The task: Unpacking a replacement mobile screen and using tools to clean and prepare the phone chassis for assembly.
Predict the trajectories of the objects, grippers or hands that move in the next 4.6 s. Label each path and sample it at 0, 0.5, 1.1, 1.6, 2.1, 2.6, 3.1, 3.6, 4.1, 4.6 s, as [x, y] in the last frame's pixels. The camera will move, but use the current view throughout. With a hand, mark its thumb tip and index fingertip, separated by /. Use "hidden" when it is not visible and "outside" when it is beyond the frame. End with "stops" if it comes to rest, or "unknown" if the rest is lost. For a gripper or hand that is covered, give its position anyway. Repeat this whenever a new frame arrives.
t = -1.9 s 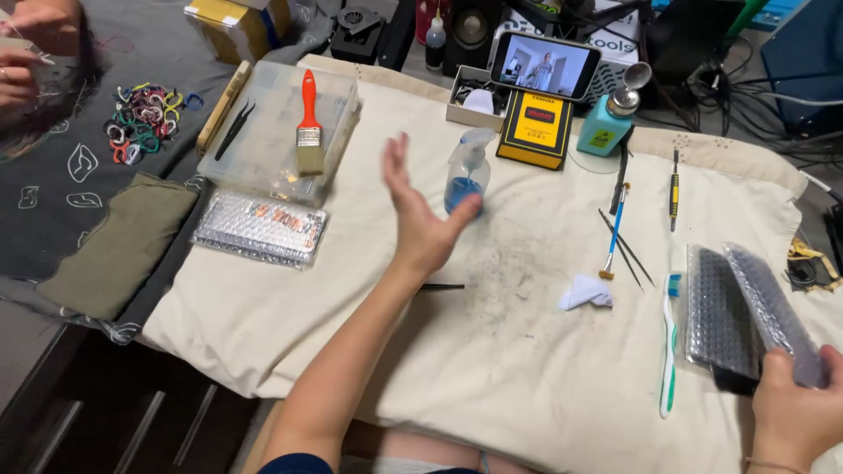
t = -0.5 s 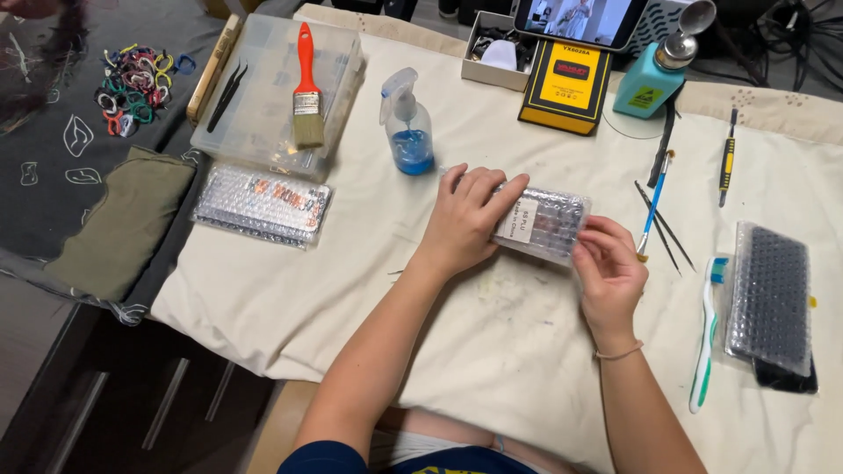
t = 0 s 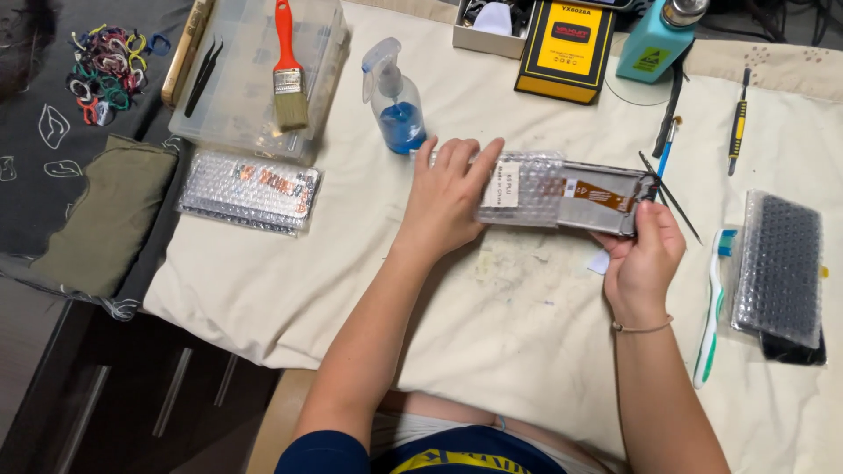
bubble wrap sleeve with white label: [507, 188] [416, 194] [296, 232] stops
phone screen assembly with orange flex cable: [586, 196] [615, 166] [551, 188] [539, 189] stops
black tweezers: [389, 256] [389, 256] [389, 256] [470, 203] [511, 180] [525, 188] [511, 173] [474, 149] [509, 124] [519, 188]
long black tweezers: [669, 196] [669, 196] [669, 196] [669, 196] [669, 196] [660, 179] [665, 204] [654, 177] [599, 142] [571, 157]
small white cloth: [599, 263] [599, 263] [599, 263] [627, 250] [688, 251] [699, 268] stops
thin blue paintbrush: [665, 155] [665, 155] [665, 155] [665, 155] [695, 187] [676, 178] stops
left hand: [482, 216]/[499, 141] [428, 242]/[370, 184] [428, 267]/[419, 225] [450, 213]/[467, 192] [488, 197]/[506, 175] [503, 197]/[520, 182] [485, 184]/[500, 172] [483, 192]/[490, 178] [504, 153]/[513, 153] [510, 188]/[494, 197]
right hand: [649, 204]/[635, 208] [636, 219]/[673, 189] [525, 251]/[577, 196] [587, 250]/[633, 209] [684, 251]/[680, 240] [661, 202]/[664, 195] [654, 196]/[653, 190] [638, 200]/[645, 185] [614, 166]/[604, 162] [581, 189]/[577, 181]

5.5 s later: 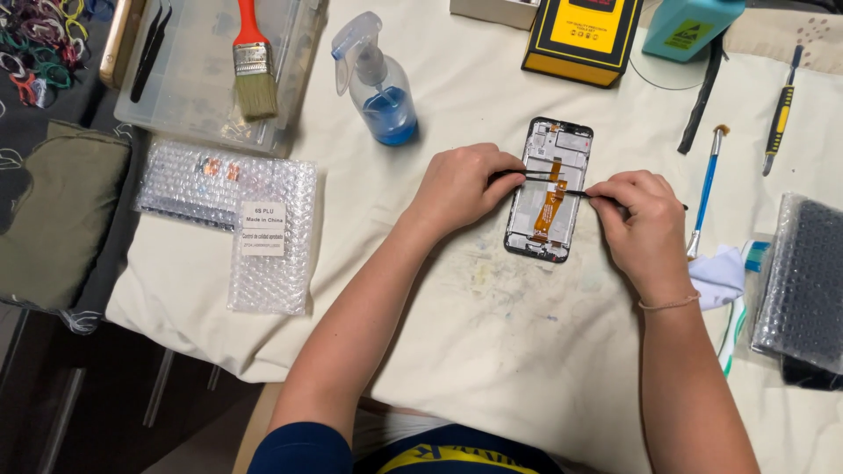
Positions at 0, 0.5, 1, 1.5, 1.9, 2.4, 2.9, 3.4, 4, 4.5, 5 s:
black tweezers: [527, 175] [543, 178] [537, 173] [533, 175] [509, 178] [498, 178] stops
long black tweezers: [609, 198] [615, 197] [608, 183] [591, 197] [594, 201] [599, 204] [598, 205] [598, 207] [642, 201] [721, 168] [638, 195]
left hand: [518, 176]/[522, 171] [512, 178]/[541, 173] [518, 179]/[536, 169] [516, 183]/[537, 169] [528, 189]/[535, 178] [528, 241]/[540, 190] [530, 247]/[541, 187] [537, 243]/[542, 184] [547, 247]/[539, 185] stops
right hand: [594, 195]/[589, 191] [594, 194]/[590, 190] [610, 190]/[600, 168] [593, 204]/[574, 192] [593, 206]/[573, 196] [594, 212]/[574, 194] [595, 209]/[575, 196] [593, 204]/[575, 201] [649, 173]/[639, 157] [686, 187]/[658, 158] [599, 181]/[611, 173]

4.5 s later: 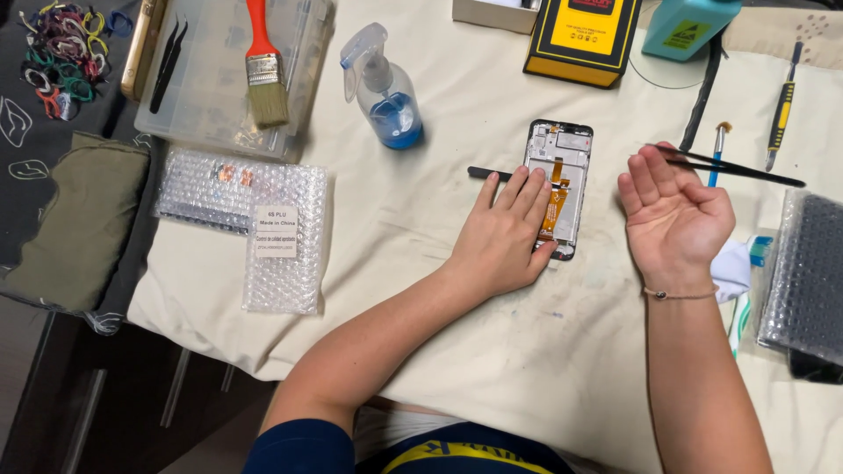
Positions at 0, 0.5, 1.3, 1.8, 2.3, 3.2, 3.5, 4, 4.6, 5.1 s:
long black tweezers: [724, 166] [643, 194] [642, 197] [641, 199] [642, 197] [643, 198] [644, 198] [645, 196] stops
right hand: [690, 185]/[662, 157] [603, 180]/[615, 172] [588, 187]/[592, 192] [589, 189]/[591, 193] [590, 187]/[592, 191] [591, 189]/[592, 192] [592, 191]/[592, 193] [596, 191]/[593, 193] [596, 191]/[596, 193] [600, 192]/[600, 197]

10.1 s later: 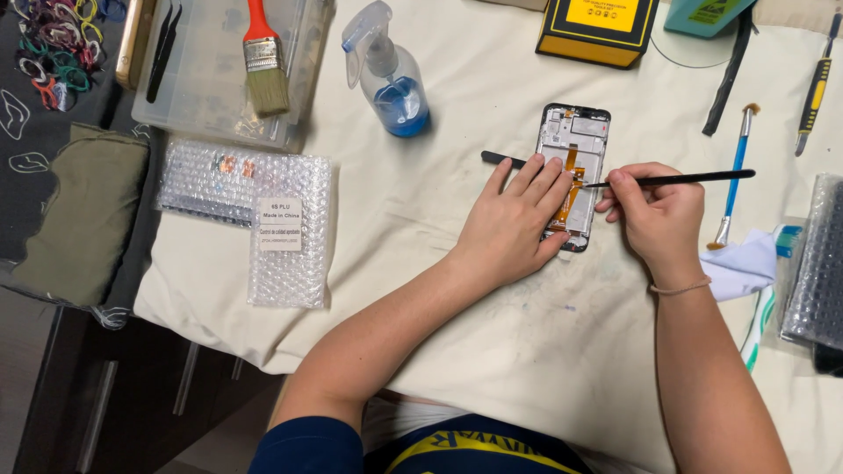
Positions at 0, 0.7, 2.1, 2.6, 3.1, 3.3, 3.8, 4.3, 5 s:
black tweezers: [516, 163] [516, 163] [516, 163] [567, 172] [549, 155] [547, 155] [547, 157] [550, 156] [553, 161]
long black tweezers: [668, 179] [664, 182] [669, 185] [676, 182] [672, 150] [665, 148] [658, 141] [658, 146] [658, 165]
left hand: [569, 235]/[567, 172] [569, 237]/[568, 173] [566, 235]/[568, 172] [538, 194]/[562, 170] [524, 166]/[543, 155] [523, 167]/[544, 156] [524, 167]/[544, 156] [526, 168]/[545, 156] [524, 170]/[549, 161]
right hand: [615, 169]/[613, 178] [609, 173]/[610, 181] [615, 174]/[615, 182] [623, 170]/[623, 178] [627, 133]/[625, 149] [617, 132]/[615, 151] [608, 130]/[607, 141] [610, 134]/[608, 143] [598, 164]/[601, 167]

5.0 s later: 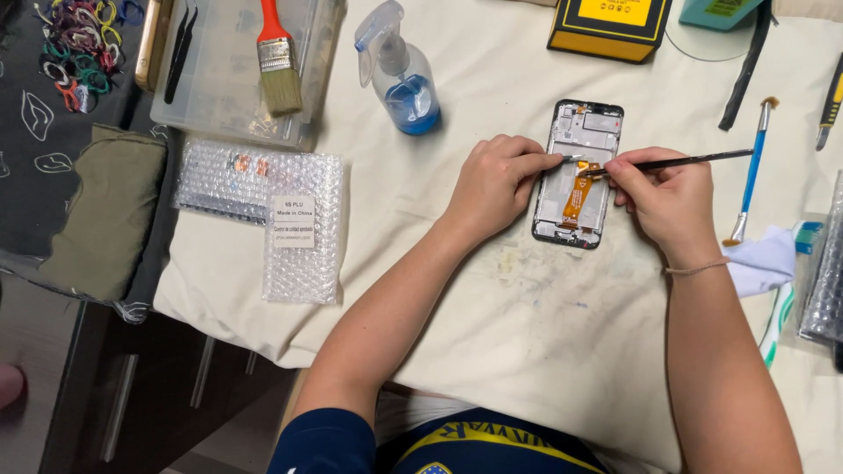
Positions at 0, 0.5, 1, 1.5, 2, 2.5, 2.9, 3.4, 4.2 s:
black tweezers: [564, 159] [556, 170] [554, 175] [559, 168] [528, 164] [528, 166] [538, 167] [549, 163] [564, 165]
left hand: [534, 168]/[560, 159] [555, 189]/[568, 176] [565, 208]/[564, 185] [566, 197]/[570, 174] [571, 220]/[575, 162] [556, 221]/[577, 170] [550, 233]/[571, 174] [556, 223]/[575, 175] [544, 203]/[578, 178]

